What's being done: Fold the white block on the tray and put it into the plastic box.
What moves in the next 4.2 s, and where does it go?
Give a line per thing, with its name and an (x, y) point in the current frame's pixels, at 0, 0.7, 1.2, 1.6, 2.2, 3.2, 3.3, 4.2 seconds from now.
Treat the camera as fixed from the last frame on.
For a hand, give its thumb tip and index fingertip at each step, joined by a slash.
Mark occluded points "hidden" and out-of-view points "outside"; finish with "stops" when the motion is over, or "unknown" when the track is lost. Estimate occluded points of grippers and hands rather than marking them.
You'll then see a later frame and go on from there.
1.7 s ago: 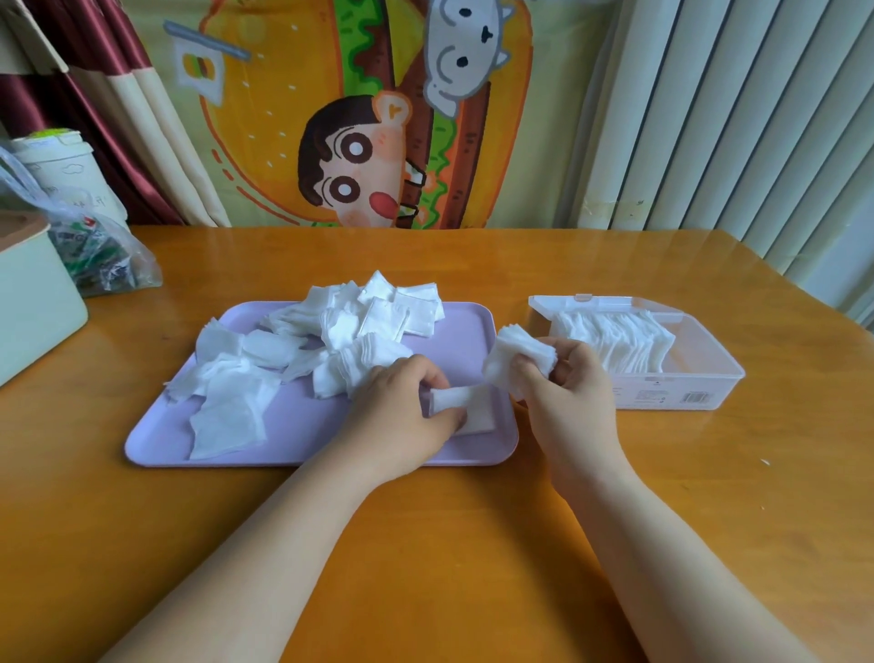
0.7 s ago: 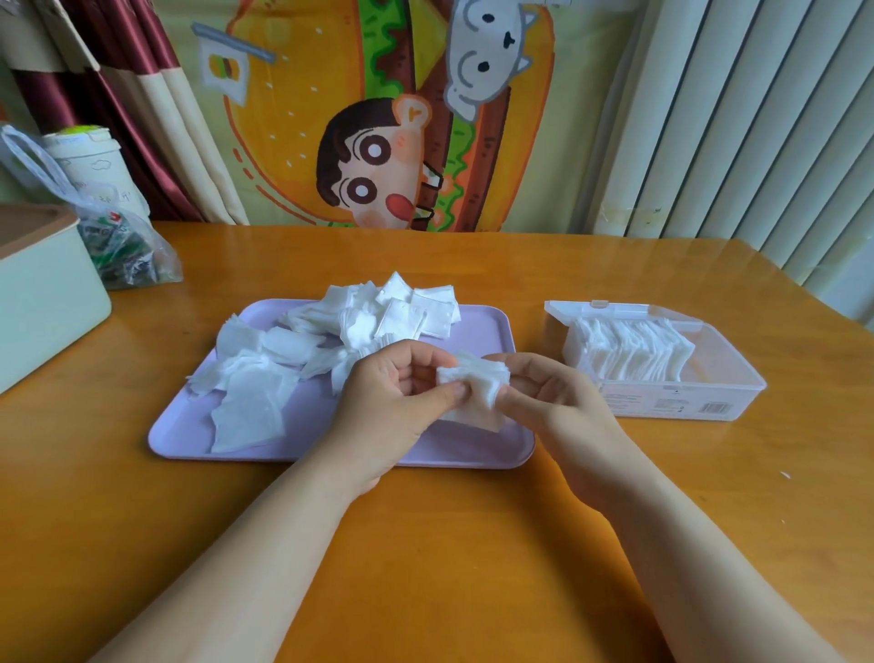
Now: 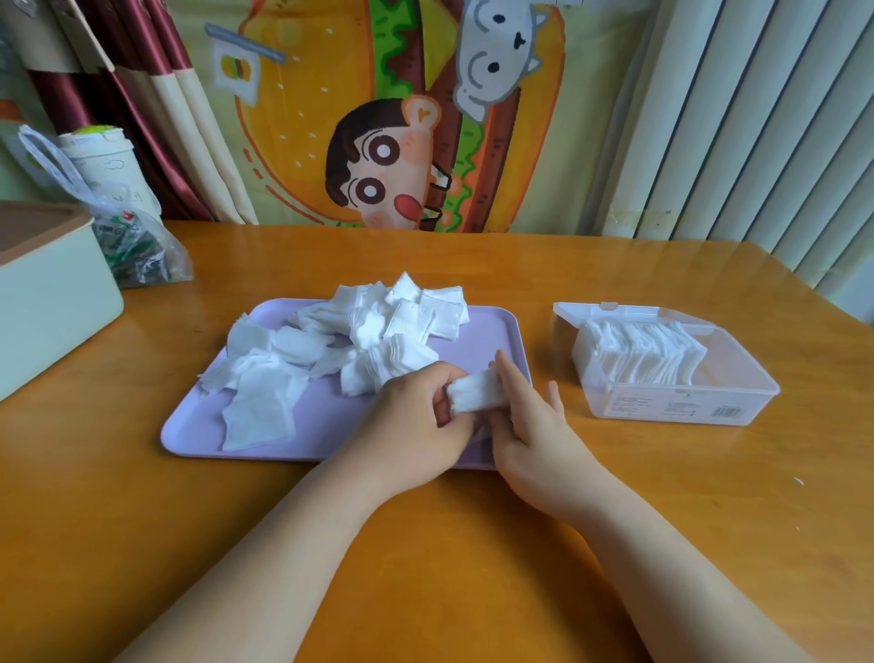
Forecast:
stack of white cotton pads: (477, 392) (486, 382) (507, 366) (507, 367) (482, 377) (476, 394) (476, 393) (480, 382)
left hand: (475, 415)/(476, 404) (429, 388)/(428, 361) (433, 389)/(438, 375) (421, 390)/(440, 369) (450, 389)/(459, 369) (451, 388)/(454, 383) (452, 389)/(454, 376) (451, 382)/(443, 380)
right hand: (505, 420)/(496, 352) (491, 383)/(505, 370) (517, 370)/(528, 356) (516, 370)/(527, 356) (503, 381)/(512, 357) (487, 400)/(496, 359) (492, 392)/(499, 361) (505, 379)/(506, 352)

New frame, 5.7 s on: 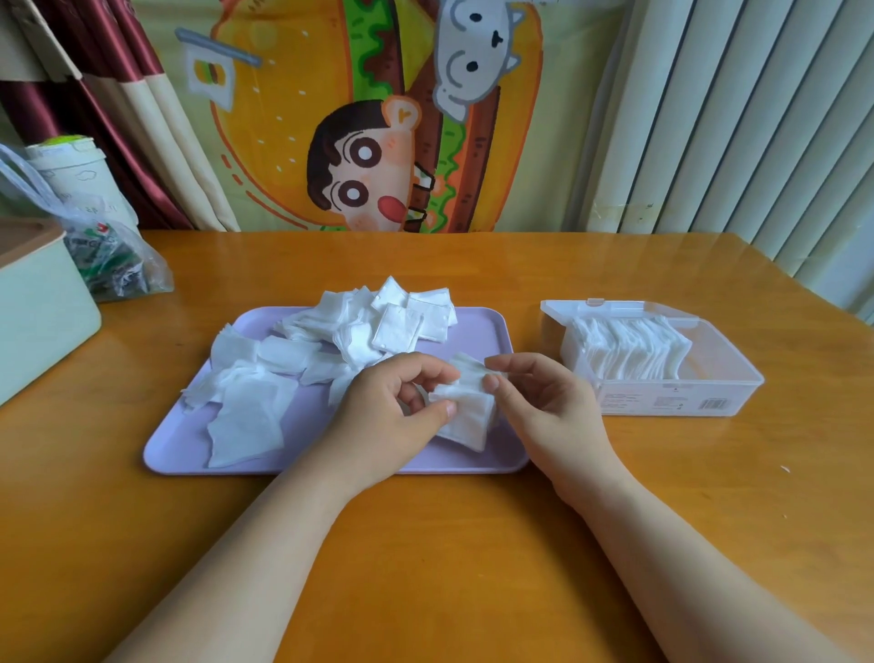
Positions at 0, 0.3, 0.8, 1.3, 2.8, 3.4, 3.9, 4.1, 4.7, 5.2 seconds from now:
stack of white cotton pads: (466, 403) (467, 405) (467, 393) (456, 399) (621, 313) (751, 298) (682, 326) (670, 329) (648, 346) (638, 349)
left hand: (453, 405)/(457, 378) (451, 404)/(452, 392) (459, 414)/(452, 351) (457, 425)/(451, 361) (602, 314)/(601, 282) (701, 358)/(710, 357) (654, 353)/(661, 369) (655, 358)/(659, 370) (617, 355)/(624, 346) (619, 355)/(625, 352)
right hand: (491, 379)/(488, 370) (495, 382)/(494, 376) (470, 420)/(475, 359) (485, 438)/(460, 350) (628, 316)/(609, 327) (738, 316)/(758, 332) (698, 338)/(715, 336) (678, 348)/(691, 326) (712, 355)/(670, 322) (694, 346)/(668, 339)

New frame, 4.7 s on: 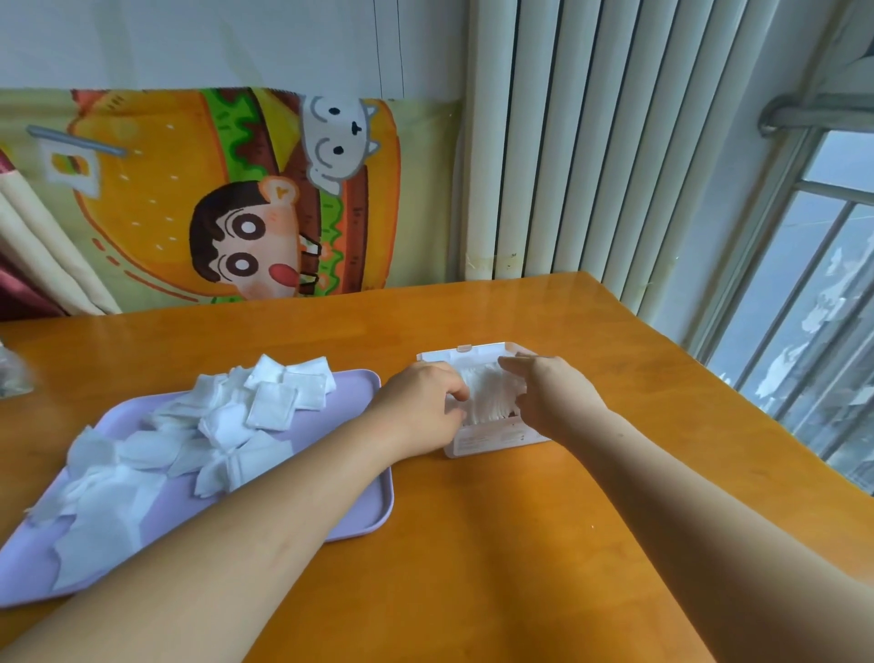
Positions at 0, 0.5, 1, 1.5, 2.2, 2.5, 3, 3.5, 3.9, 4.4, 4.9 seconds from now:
stack of white cotton pads: (494, 391) (491, 393) (530, 374) stops
stack of white cotton pads: hidden hidden (253, 466) (272, 460) (284, 445) (285, 432) (290, 446) (299, 448) (297, 447) (297, 446) (331, 423)
left hand: (459, 406)/(468, 396) (463, 406)/(470, 401) (383, 455)/(396, 451) (282, 476)/(267, 444) (281, 445)/(286, 433) (260, 436)/(272, 420) (280, 447)/(295, 430) (272, 446)/(294, 426) (281, 448)/(290, 427) (278, 442)/(289, 424) (297, 455)/(283, 467)
right hand: (538, 394)/(508, 368) (529, 386)/(512, 381) (414, 376)/(409, 346) (318, 453)/(314, 430) (314, 431)/(315, 445) (324, 427)/(323, 434) (312, 441)/(320, 444) (325, 436)/(326, 433) (323, 429)/(311, 425) (320, 441)/(322, 417) (350, 422)/(343, 413)

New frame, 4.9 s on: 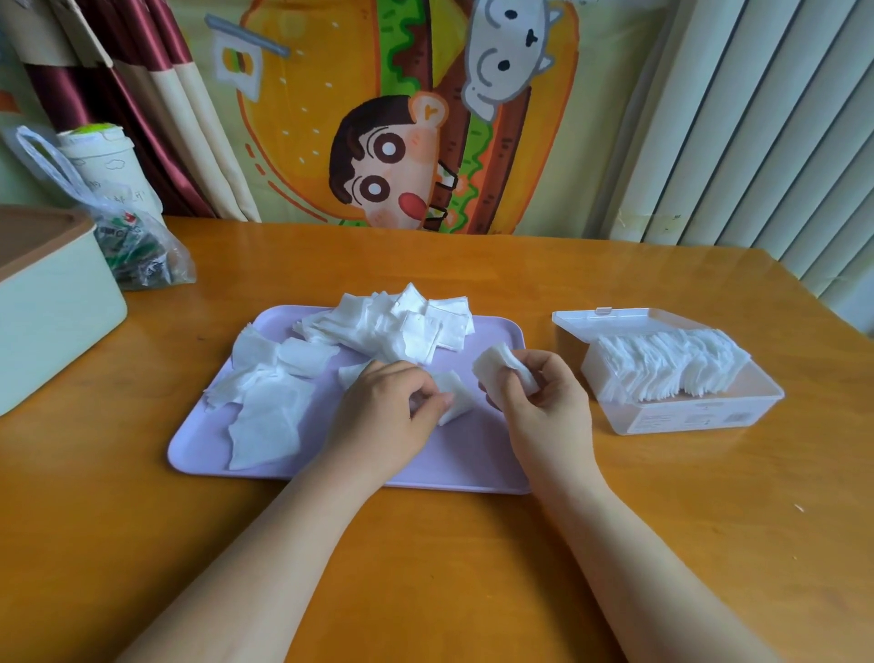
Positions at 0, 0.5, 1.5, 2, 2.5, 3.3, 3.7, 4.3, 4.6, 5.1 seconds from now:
stack of white cotton pads: (503, 372) (501, 373) (463, 397) (471, 391) (484, 383) (455, 404) (469, 393) (462, 401) (461, 409) (457, 396)
left hand: (445, 396)/(429, 405) (435, 383)/(426, 376) (430, 397)/(422, 387) (439, 401)/(416, 389) (427, 385)/(422, 367) (445, 407)/(452, 394) (438, 412)/(440, 407) (449, 406)/(449, 388) (454, 415)/(452, 394) (449, 414)/(451, 390)
right hand: (510, 374)/(507, 362) (503, 371)/(500, 366) (463, 399)/(471, 372) (480, 397)/(474, 368) (487, 386)/(488, 357) (474, 387)/(459, 379) (475, 380)/(479, 364) (488, 392)/(471, 368) (481, 383)/(466, 368) (469, 413)/(458, 368)

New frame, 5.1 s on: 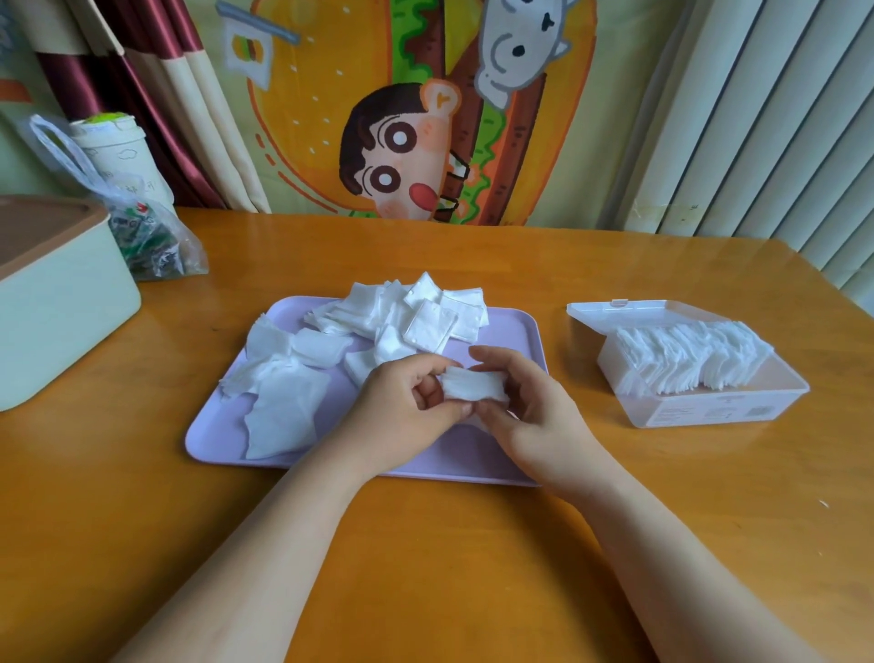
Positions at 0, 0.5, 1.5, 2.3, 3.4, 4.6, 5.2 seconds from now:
stack of white cotton pads: (474, 387) (469, 395) (491, 387) (464, 408) (474, 389) (502, 377) (475, 394)
left hand: (466, 405)/(467, 381) (391, 384)/(392, 358) (443, 424)/(439, 423) (460, 419)/(454, 403) (384, 370)/(389, 343) (430, 378)/(430, 362) (464, 413)/(467, 381)
right hand: (485, 404)/(475, 359) (464, 394)/(473, 350) (481, 392)/(491, 349) (488, 411)/(476, 373) (471, 399)/(471, 351) (486, 386)/(514, 336) (493, 403)/(494, 365)

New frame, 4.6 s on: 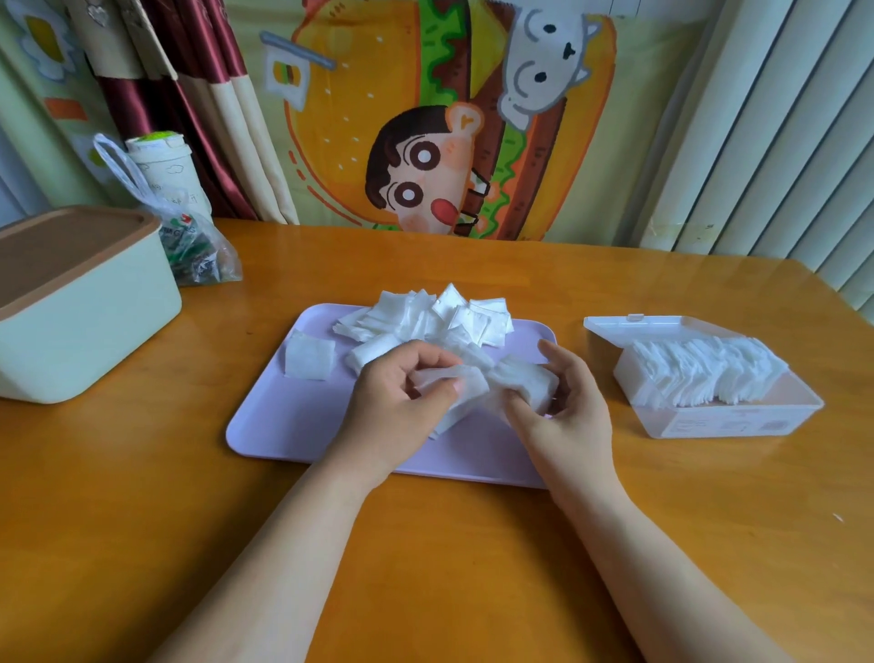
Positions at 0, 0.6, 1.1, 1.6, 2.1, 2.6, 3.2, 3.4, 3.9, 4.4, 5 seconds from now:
stack of white cotton pads: (524, 384) (498, 400) (493, 395) (493, 398) (518, 397) (525, 392) (504, 404) (502, 404) (499, 409) (506, 406) (498, 406)
left hand: (456, 383)/(458, 368) (488, 417)/(491, 387) (491, 412)/(465, 385) (479, 418)/(493, 396) (431, 408)/(407, 405) (452, 397)/(451, 361) (493, 432)/(475, 390) (496, 432)/(470, 391) (498, 415)/(491, 393) (488, 404)/(478, 402) (478, 404)/(467, 405)
right hand: (509, 392)/(536, 346) (515, 409)/(516, 373) (495, 432)/(502, 373) (509, 433)/(499, 353) (511, 402)/(530, 357) (510, 401)/(533, 358) (508, 415)/(515, 382) (505, 419)/(512, 385) (505, 394)/(505, 375) (515, 397)/(509, 373) (516, 397)/(506, 372)

